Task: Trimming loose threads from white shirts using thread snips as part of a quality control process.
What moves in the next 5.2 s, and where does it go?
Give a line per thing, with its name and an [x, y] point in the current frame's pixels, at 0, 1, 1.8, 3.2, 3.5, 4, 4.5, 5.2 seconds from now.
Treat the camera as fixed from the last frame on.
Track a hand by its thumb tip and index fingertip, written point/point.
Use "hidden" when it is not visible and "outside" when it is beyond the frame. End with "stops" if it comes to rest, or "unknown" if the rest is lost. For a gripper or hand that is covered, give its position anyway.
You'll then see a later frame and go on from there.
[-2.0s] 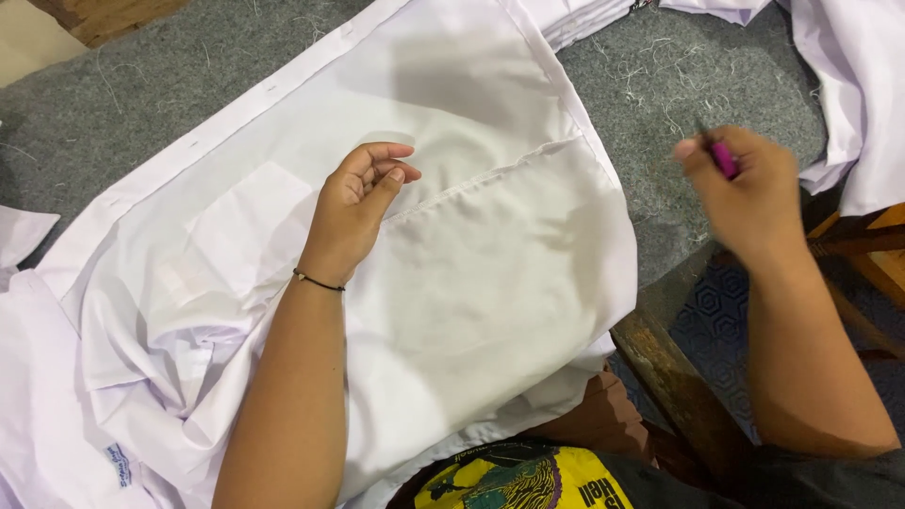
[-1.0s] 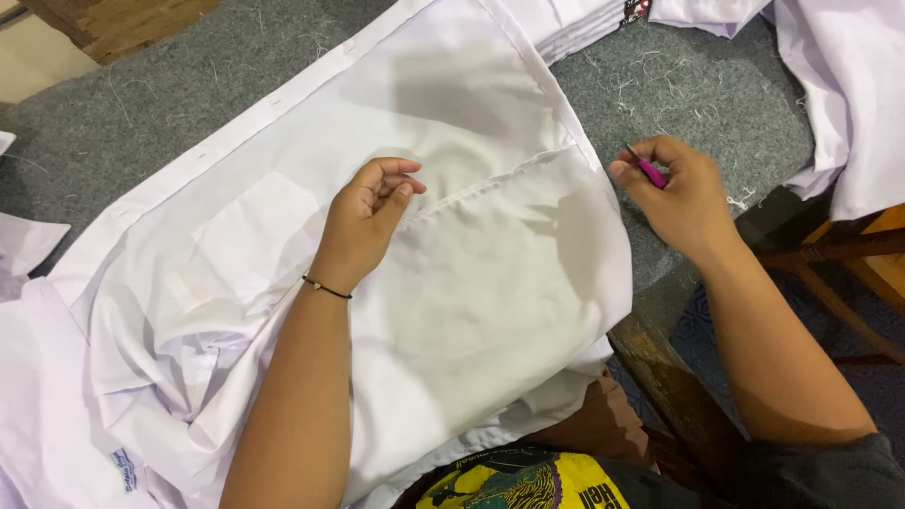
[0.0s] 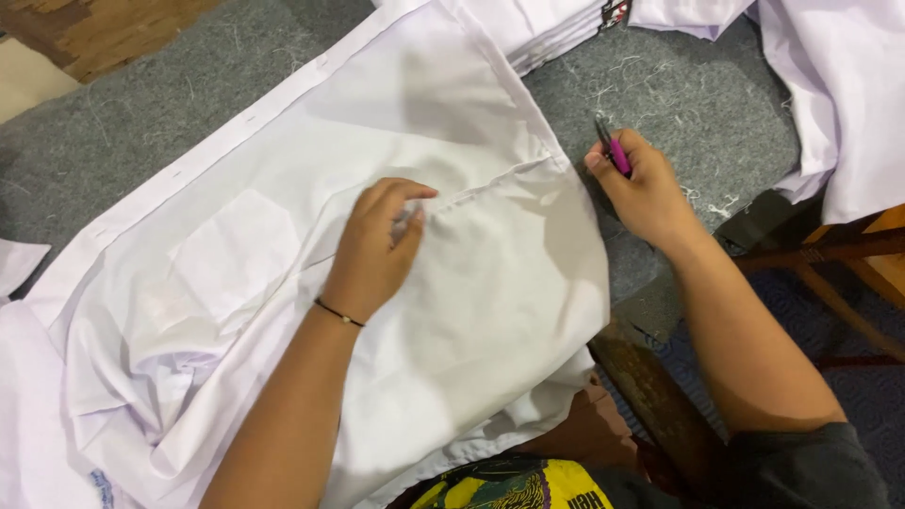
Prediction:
white collared shirt: [371, 254] [405, 218] [410, 208] [397, 225] [397, 228] [394, 228] [373, 245] [323, 298]
black and pink thread snips: [614, 150] [624, 198] [588, 188] [588, 190] [595, 192] [626, 167] [665, 158] [590, 156]
left hand: [419, 215]/[433, 196] [566, 167]/[561, 168] [564, 150]/[562, 153] [536, 156]/[558, 155] [535, 157]/[559, 154] [552, 166]/[563, 150] [660, 315]/[671, 296] [199, 438]/[191, 388]
right hand: [592, 161]/[594, 161] [603, 200]/[615, 179] [579, 196]/[597, 184] [580, 188]/[592, 186] [582, 187]/[594, 183] [634, 156]/[626, 180] [667, 131]/[638, 136] [574, 158]/[596, 179]

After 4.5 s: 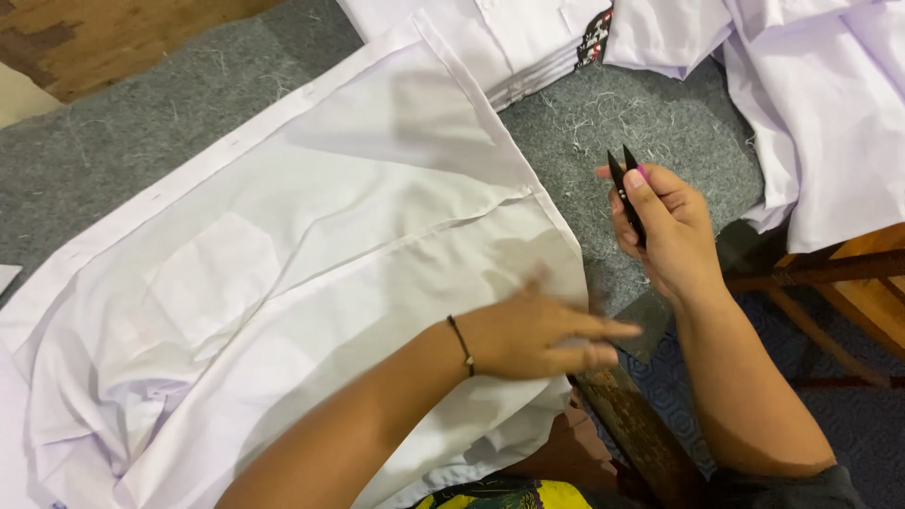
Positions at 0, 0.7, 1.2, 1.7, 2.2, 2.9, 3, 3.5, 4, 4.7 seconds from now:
white collared shirt: [346, 276] [297, 326] [273, 373] [297, 374] [285, 383] [238, 423] [233, 427] [205, 443] [185, 450] [283, 390]
black and pink thread snips: [629, 195] [560, 190] [572, 160] [599, 138] [278, 412] [185, 461] [143, 494] outside [100, 482] [250, 349]
left hand: [622, 349]/[636, 328] [161, 476]/[155, 423] outside/[145, 501] outside outside outside outside outside outside [134, 464]/[119, 421]
right hand: [630, 170]/[604, 173] [545, 192]/[566, 211] [536, 176]/[541, 167] [564, 149]/[590, 135] [271, 411]/[224, 401] [173, 463]/[154, 460] [137, 501]/[118, 500] outside [82, 507]/[93, 478] [256, 357]/[246, 342]

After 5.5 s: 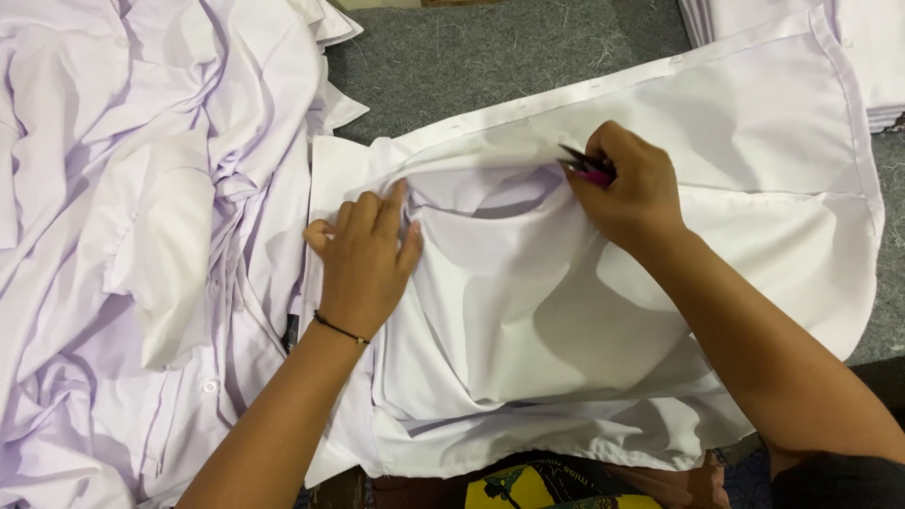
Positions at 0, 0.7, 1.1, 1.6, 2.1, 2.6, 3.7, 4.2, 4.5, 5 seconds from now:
white collared shirt: [594, 269] [605, 262] [609, 261] [616, 261] [620, 253] [613, 257] [595, 254] [589, 245] [588, 235] [582, 233]
black and pink thread snips: [591, 168] [586, 239] [585, 246] [572, 242] [577, 243] [576, 245] [577, 230] [471, 209] [473, 209] [481, 219]
left hand: [413, 224]/[402, 185] [474, 305]/[491, 300] [479, 297]/[485, 288] [489, 240]/[484, 243] [440, 247]/[440, 247] [445, 264]/[456, 230] [445, 234]/[442, 233] [428, 225]/[430, 232] [454, 238]/[434, 220] [443, 227]/[442, 226]
right hand: [578, 172]/[595, 163] [580, 248]/[590, 236] [578, 255]/[586, 241] [567, 251]/[572, 242] [570, 250]/[574, 244] [569, 250]/[573, 242] [554, 245]/[569, 226] [460, 219]/[461, 209] [470, 214]/[463, 208] [469, 226]/[467, 213]

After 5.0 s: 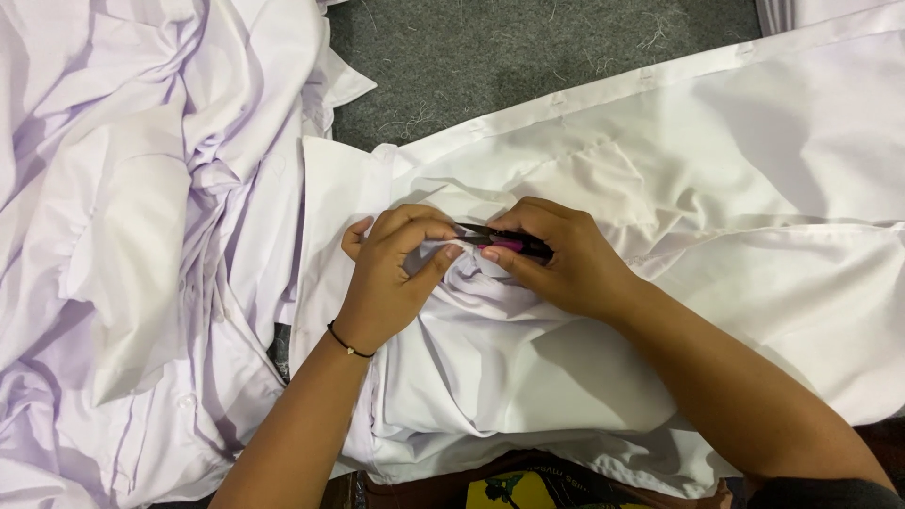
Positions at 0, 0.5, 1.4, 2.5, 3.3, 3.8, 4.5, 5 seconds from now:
white collared shirt: [629, 276] [622, 274] [621, 280] [640, 276] [633, 268] [624, 258] [617, 253] [615, 255]
black and pink thread snips: [505, 240] [504, 246] [505, 246] [516, 209] [508, 205] [506, 210] stops
left hand: [458, 245]/[458, 242] [455, 244]/[455, 244] [455, 245]/[458, 244] [423, 165]/[424, 151] [393, 160]/[387, 131] [431, 181]/[428, 143] [459, 192]/[457, 171] [463, 194]/[465, 158]
right hand: [490, 248]/[488, 232] [489, 253]/[488, 241] [488, 249]/[487, 238] [524, 213]/[511, 210] [520, 208]/[507, 212] [515, 209]/[503, 212] [511, 204]/[503, 225] [512, 205]/[500, 226]

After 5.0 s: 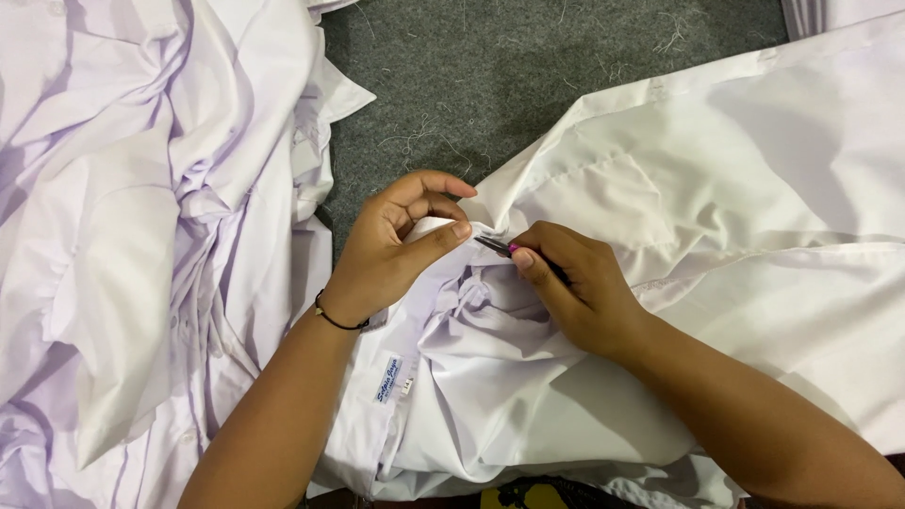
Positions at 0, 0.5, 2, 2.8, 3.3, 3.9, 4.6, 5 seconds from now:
black and pink thread snips: [513, 250] [511, 252] [509, 254] [524, 257] [527, 237] [518, 240] [508, 232] [505, 231]
left hand: [468, 229]/[471, 188] [464, 227]/[461, 191] [463, 227]/[459, 191] [470, 249]/[468, 197] [468, 235]/[466, 206] [461, 216]/[461, 209] [435, 212]/[439, 197] [434, 197]/[432, 201]
right hand: [522, 242]/[509, 261] [520, 242]/[503, 256] [530, 246]/[508, 272] [530, 244]/[511, 278] [549, 226]/[509, 234] [537, 231]/[502, 239] [494, 240]/[497, 216] [490, 240]/[497, 215]

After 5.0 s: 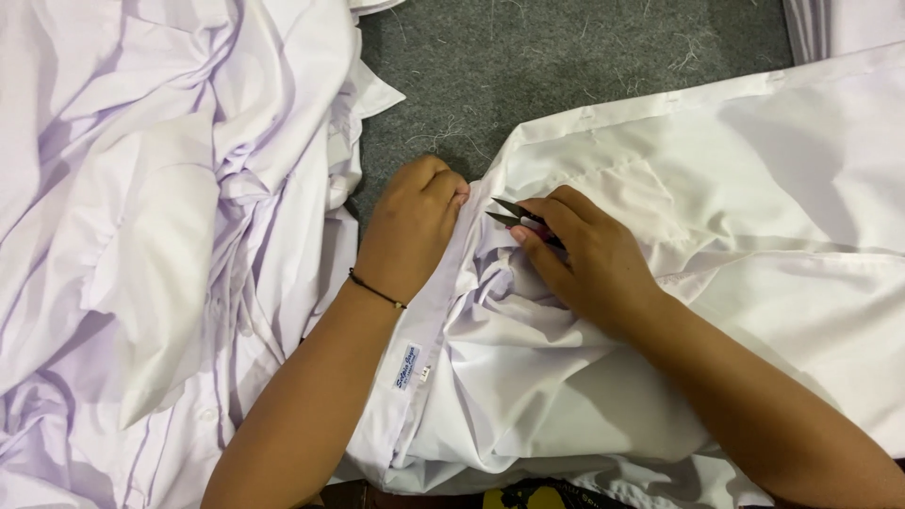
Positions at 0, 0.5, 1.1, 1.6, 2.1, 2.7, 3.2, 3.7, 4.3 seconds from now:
white collared shirt: [658, 297] [650, 296] [646, 298] [637, 297] [646, 295] [664, 297] [670, 307] [679, 331] [622, 155]
black and pink thread snips: [530, 225] [493, 206] [472, 204] [482, 204] [573, 168] [560, 75] [559, 75] [559, 75] hidden
left hand: [463, 191]/[461, 194] [452, 195]/[449, 206] [449, 198]/[447, 209] [447, 196]/[448, 207] [398, 146]/[401, 162] [446, 199]/[443, 179] [430, 175]/[411, 143] [444, 266]/[386, 170] unknown
right hand: [520, 230]/[526, 208] [497, 215]/[505, 195] [497, 206]/[497, 210] [496, 208]/[505, 213] [555, 165]/[552, 149] [561, 94]/[559, 55] [658, 183]/[650, 166] outside outside

